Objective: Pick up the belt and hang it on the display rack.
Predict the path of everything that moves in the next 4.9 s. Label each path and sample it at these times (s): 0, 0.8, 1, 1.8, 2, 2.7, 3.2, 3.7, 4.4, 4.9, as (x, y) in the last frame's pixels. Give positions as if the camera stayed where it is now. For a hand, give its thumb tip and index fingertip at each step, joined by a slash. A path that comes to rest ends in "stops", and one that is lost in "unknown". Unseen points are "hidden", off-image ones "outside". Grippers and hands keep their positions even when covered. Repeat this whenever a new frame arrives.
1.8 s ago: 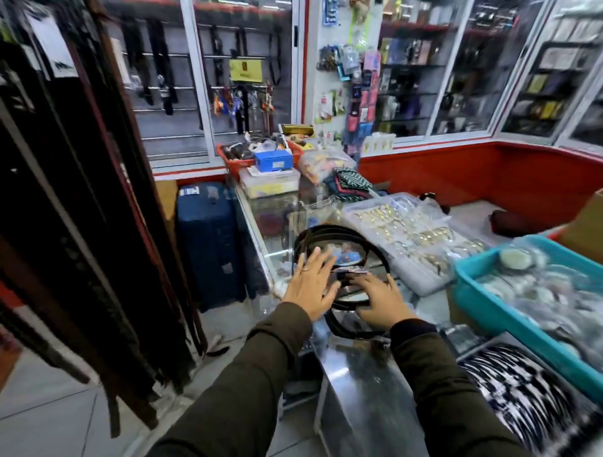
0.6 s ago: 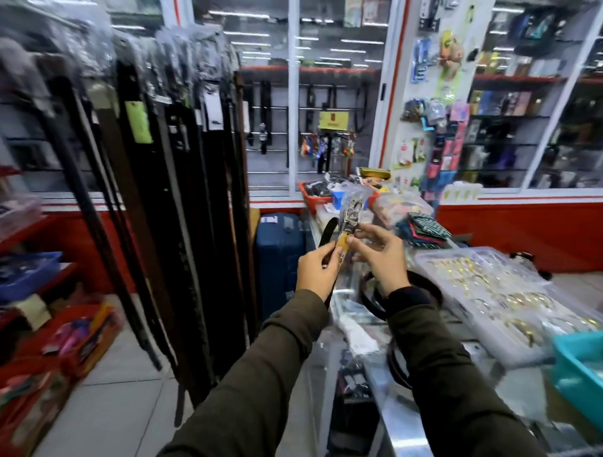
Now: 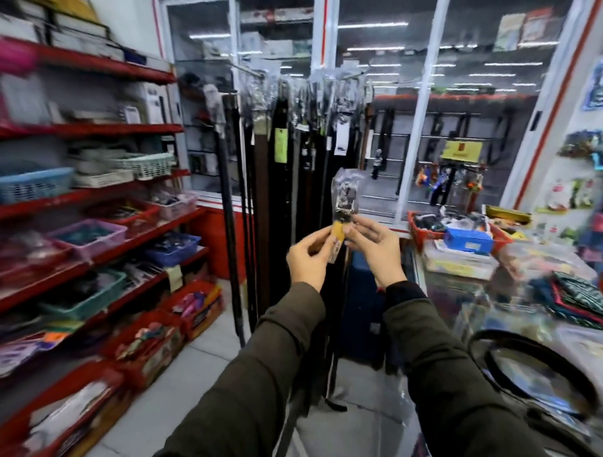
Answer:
dark belt with yellow tag: (332, 302) (234, 212) (231, 206) (244, 229) (243, 224) stops
dark brown belt with yellow tag: (565, 435) (565, 435) (565, 435) (565, 435) (565, 435) (565, 435) outside outside (337, 368) (249, 255)
left hand: (333, 241)/(331, 233) (225, 89)/(227, 95) (222, 91)/(222, 98) (240, 133)/(231, 117) (263, 176)/(261, 155) (445, 377)/(448, 352) outside outside/(555, 431) (347, 292)/(342, 281) (255, 148)/(251, 144)
right hand: (346, 231)/(350, 218) (242, 96)/(245, 93) (237, 94)/(239, 90) (267, 143)/(269, 127) (291, 183)/(299, 162) (485, 401)/(502, 379) outside outside/(592, 453) (355, 300)/(362, 275) (265, 156)/(266, 147)

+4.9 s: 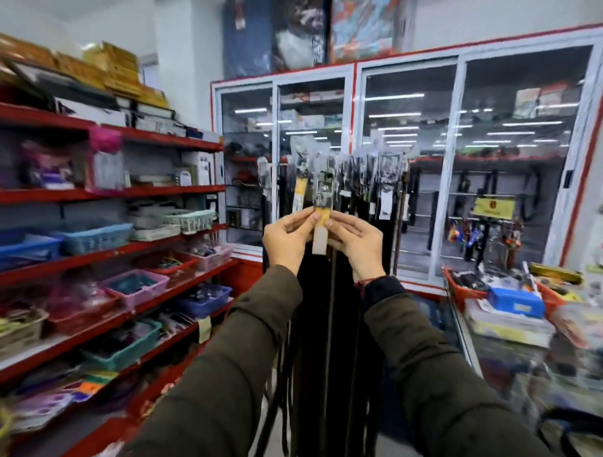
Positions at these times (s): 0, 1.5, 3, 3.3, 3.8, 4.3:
dark brown belt with yellow tag: (314, 316) (300, 266) stops
black belt with silver buckle: (573, 432) (573, 432) (545, 399) (502, 379) (439, 340) (409, 284)
left hand: (318, 219)/(313, 215) (356, 297)/(357, 275) (581, 434)/(583, 429) (508, 374)/(504, 359) (433, 276)/(428, 270) (405, 192)/(398, 189)
right hand: (326, 226)/(327, 218) (375, 299)/(390, 276) (586, 447)/(589, 446) (514, 377)/(522, 374) (444, 277)/(449, 269) (413, 191)/(414, 188)

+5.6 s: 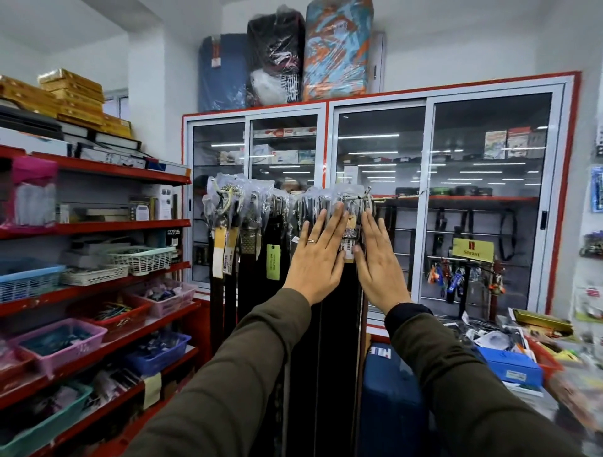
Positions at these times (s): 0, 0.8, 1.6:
left hand: (342, 252)/(343, 214) (209, 234)/(203, 197) (236, 266)/(235, 226)
right hand: (356, 245)/(367, 212) (236, 237)/(247, 198) (248, 269)/(247, 233)

